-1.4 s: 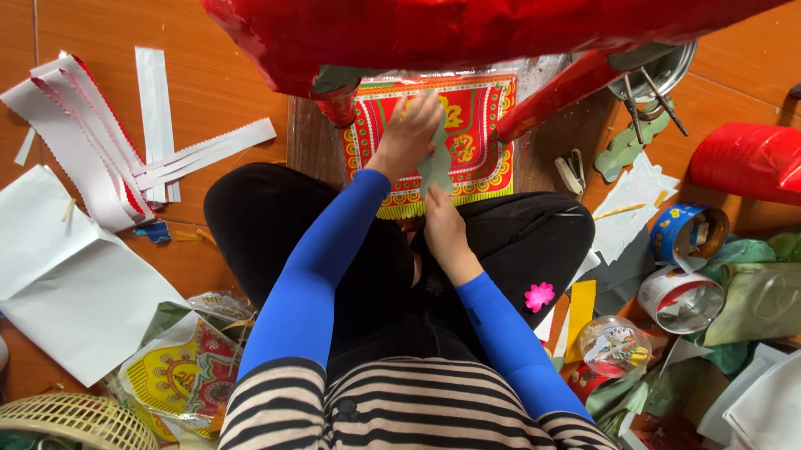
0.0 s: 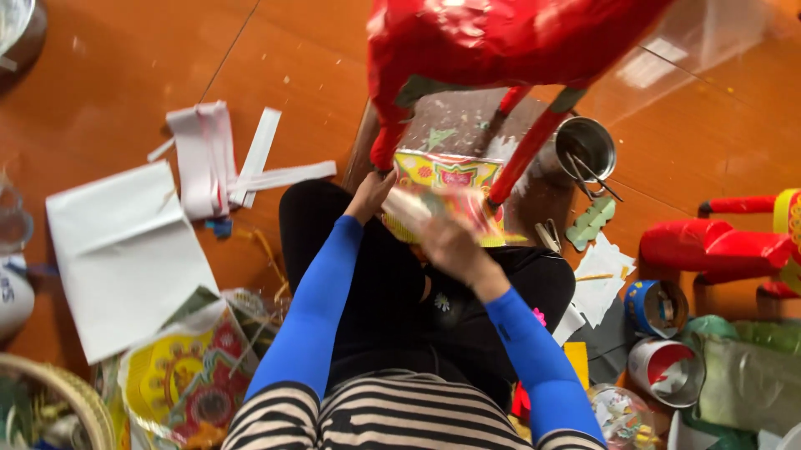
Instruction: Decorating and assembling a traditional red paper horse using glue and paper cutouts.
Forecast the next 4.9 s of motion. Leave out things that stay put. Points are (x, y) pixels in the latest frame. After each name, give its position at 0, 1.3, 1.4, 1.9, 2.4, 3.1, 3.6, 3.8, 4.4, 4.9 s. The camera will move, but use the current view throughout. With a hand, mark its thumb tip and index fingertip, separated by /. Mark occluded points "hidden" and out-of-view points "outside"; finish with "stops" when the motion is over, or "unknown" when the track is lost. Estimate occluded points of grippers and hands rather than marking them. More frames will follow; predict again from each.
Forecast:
red paper horse: (501, 44) (551, 2) (551, 2) (551, 2) (551, 2) (541, 11) outside (521, 11) (495, 9) (495, 9)
red patterned paper panel with yellow fringe: (438, 212) (472, 113) (477, 110) (480, 102) (497, 99) (479, 104) (483, 78) (483, 97) (486, 69) (486, 69)
green scalloped paper cutout: hidden (469, 115) (474, 111) (476, 105) (477, 104) (475, 113) (486, 73) stops
narrow red and white paper strip: (285, 177) (285, 177) (285, 177) (285, 177) (285, 177) (285, 177) (285, 177) (285, 177) (285, 177) (307, 149)
left hand: (389, 179)/(392, 174) (376, 48)/(377, 61) (382, 45)/(378, 59) (381, 55)/(371, 65) (528, 18)/outside (528, 28)/outside (394, 37)/outside (392, 58)/(354, 1) (219, 101)/(216, 96) (324, 158)/(321, 148)
right hand: (418, 233)/(426, 233) (586, 105)/(585, 113) (589, 96)/(589, 108) (585, 76)/(588, 102) (587, 74)/(590, 90) (594, 64)/(683, 6) (513, 58)/(509, 47) (476, 57)/(481, 9) (488, 185)/(488, 182) (438, 235)/(436, 232)

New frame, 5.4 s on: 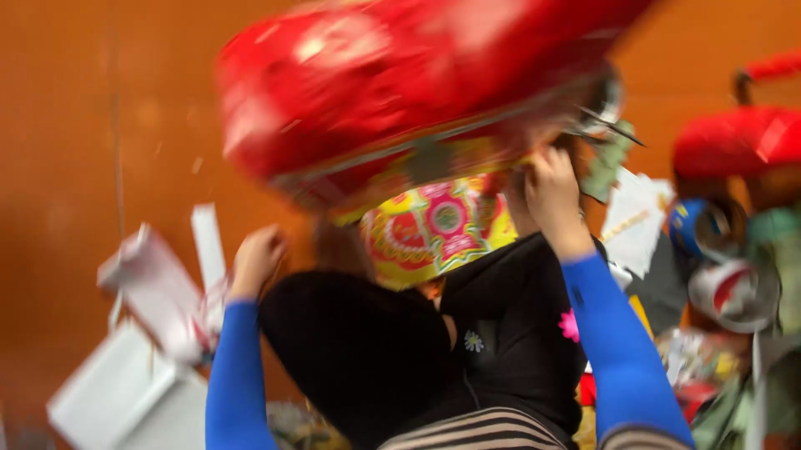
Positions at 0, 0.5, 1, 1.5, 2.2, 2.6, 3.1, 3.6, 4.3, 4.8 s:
red paper horse: (419, 81) (419, 81) (419, 81) (419, 81) (419, 81) (419, 81) (427, 56) (473, 102) (520, 90) (525, 82)
narrow red and white paper strip: (219, 300) (245, 259) (337, 276) (394, 278) (380, 269) (266, 295) (169, 303) (254, 240) hidden hidden
thin glue stick: (611, 126) (550, 107) (531, 168) (438, 261) (529, 164) (563, 129) (600, 124) stops
left hand: (288, 246)/(284, 239) (222, 268)/(223, 260) (299, 281)/(295, 252) (389, 260)/(380, 229) (376, 265)/(364, 233) (265, 286)/(243, 264) (205, 283)/(178, 268) (285, 234)/(270, 220) (501, 228)/(461, 166) (489, 222)/(464, 155)
right hand: (523, 165)/(524, 164) (567, 149)/(567, 123) (541, 180)/(527, 176) (489, 299)/(474, 282) (522, 258)/(510, 237) (581, 148)/(588, 129) (329, 224)/(354, 218) (391, 256)/(397, 254) (446, 263)/(444, 256) (449, 264)/(447, 255)

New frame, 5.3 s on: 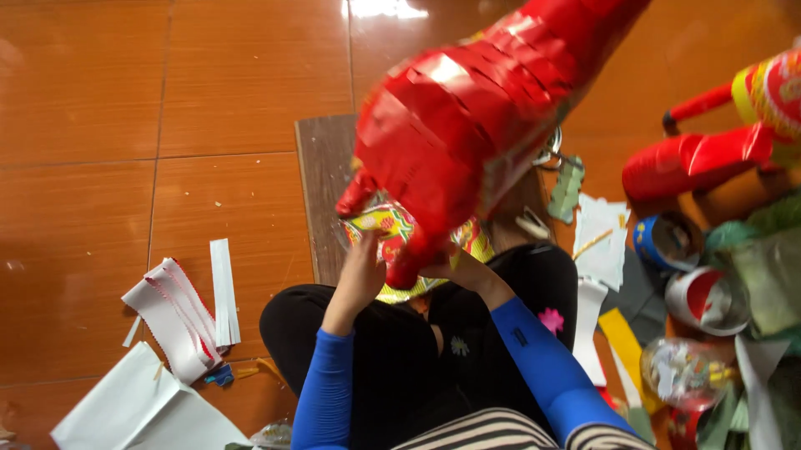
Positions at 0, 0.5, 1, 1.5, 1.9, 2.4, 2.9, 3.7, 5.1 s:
red paper horse: (469, 119) (364, 142) (288, 92) (272, 95) (322, 80) (378, 127) (340, 101) stops
plastic packet of yellow and pink printed sheets: (394, 244) (394, 244) (394, 244) (396, 240) (407, 238) (564, 260) outside hidden hidden
left hand: (384, 261)/(386, 225) (364, 270)/(344, 255) (342, 229)/(327, 212) (375, 266)/(336, 258) (360, 225)/(311, 218) (347, 225)/(338, 211) (356, 205)/(346, 200) (367, 246)/(364, 252) (474, 265)/(474, 255)
right hand: (410, 273)/(409, 255) (474, 191)/(482, 158) (463, 180)/(474, 151) (449, 226)/(472, 212) (462, 239)/(464, 246) (649, 328)/(638, 311) outside (601, 234)/(623, 230) (615, 243)/(615, 274)

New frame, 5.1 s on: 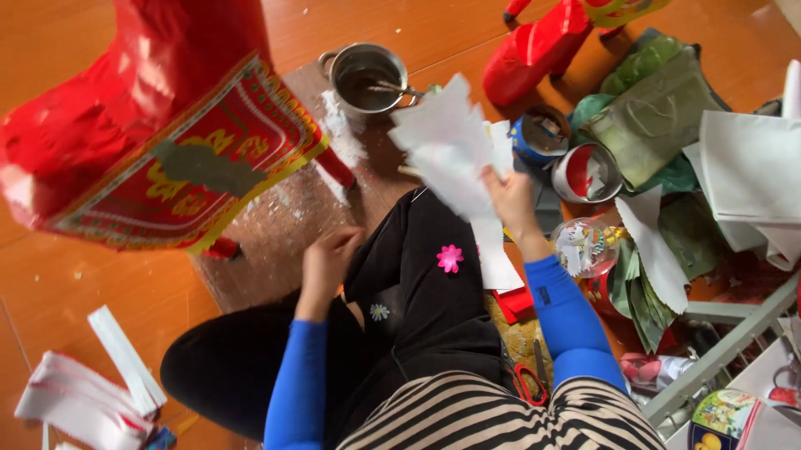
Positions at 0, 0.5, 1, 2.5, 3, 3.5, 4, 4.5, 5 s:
thin glue stick: (394, 87) (394, 87) (394, 87) (362, 110) (313, 251) (269, 238) (318, 249) (290, 240) (263, 230)
pink ornate paper cutout with white back: (441, 144) (350, 197) (294, 262) (290, 242) (288, 239) (279, 233) (269, 229) (277, 230) (276, 233)
white-backed jagged paper cutouts: (469, 175) (407, 245) (478, 158) (487, 155) stops
left hand: (358, 241)/(356, 231) (350, 231)/(350, 229) (276, 271)/(274, 269) (285, 253)/(277, 245) (282, 248)/(274, 243) (266, 244)/(271, 247) (248, 238)/(258, 248) (258, 242)/(266, 247) (261, 242)/(269, 248)
right hand: (484, 168)/(495, 197) (417, 236)/(417, 237) (492, 174)/(509, 153) (374, 128)/(361, 118) (347, 261)/(331, 249) (305, 264)/(306, 246) (347, 269)/(342, 256) (318, 256)/(317, 243) (289, 236)/(289, 230)

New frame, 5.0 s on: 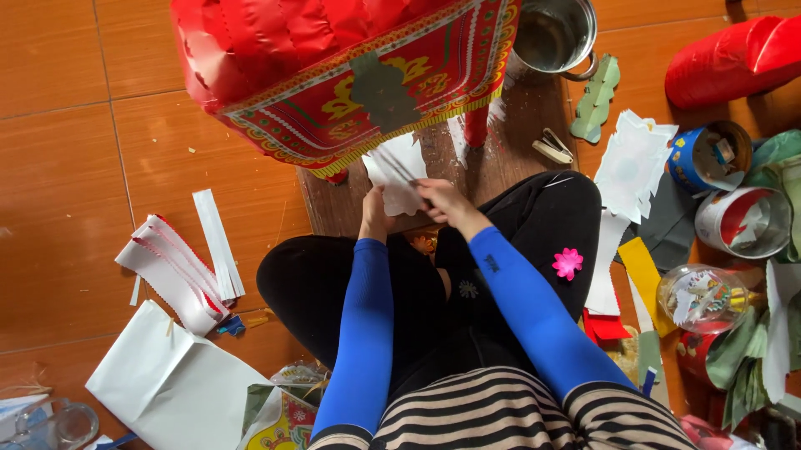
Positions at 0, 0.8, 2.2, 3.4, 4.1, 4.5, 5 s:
thin glue stick: (400, 171) (404, 212) (598, 94) stops
pink ornate paper cutout with white back: (397, 172) (396, 169) (424, 250) (452, 237) (412, 222) (406, 228) outside
left hand: (382, 177)/(381, 183) (366, 169)/(383, 172) (383, 246)/(394, 224) (452, 294)/(440, 240) (380, 249)/(379, 241) (360, 233)/(358, 231) (288, 22)/outside
right hand: (417, 185)/(415, 176) (431, 244)/(433, 229) (460, 241)/(454, 246) (477, 238)/(481, 233) (467, 224)/(462, 218) (443, 186)/(434, 185) outside

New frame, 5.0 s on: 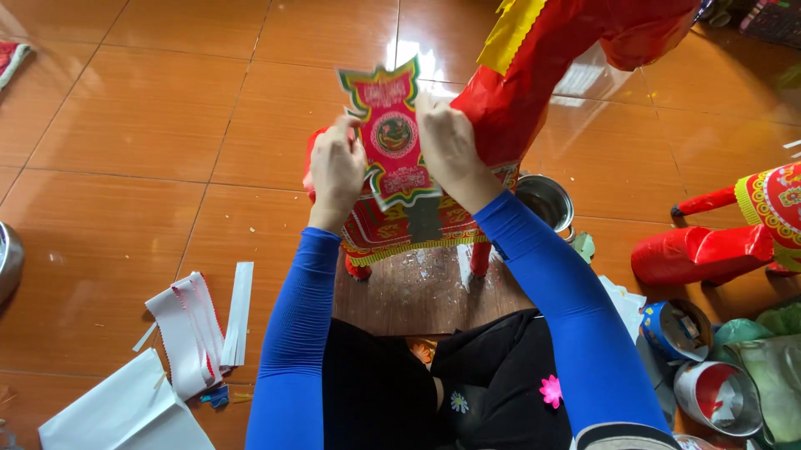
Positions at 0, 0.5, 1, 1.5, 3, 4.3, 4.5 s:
pink ornate paper cutout with white back: (392, 134) (389, 147) (391, 144) (395, 147) (396, 153) (407, 142) (407, 142)
left hand: (357, 141)/(357, 128) (356, 146)/(361, 135) (359, 144)/(363, 131) (399, 170)/(367, 138) (383, 205)/(366, 138) (189, 321)/(174, 301) (190, 335)/(192, 330)
right hand: (419, 116)/(418, 108) (418, 131)/(420, 127) (420, 128)/(420, 129) (422, 127)/(423, 128) (395, 160)/(398, 120) (424, 391)/(431, 396) (410, 399)/(426, 415)

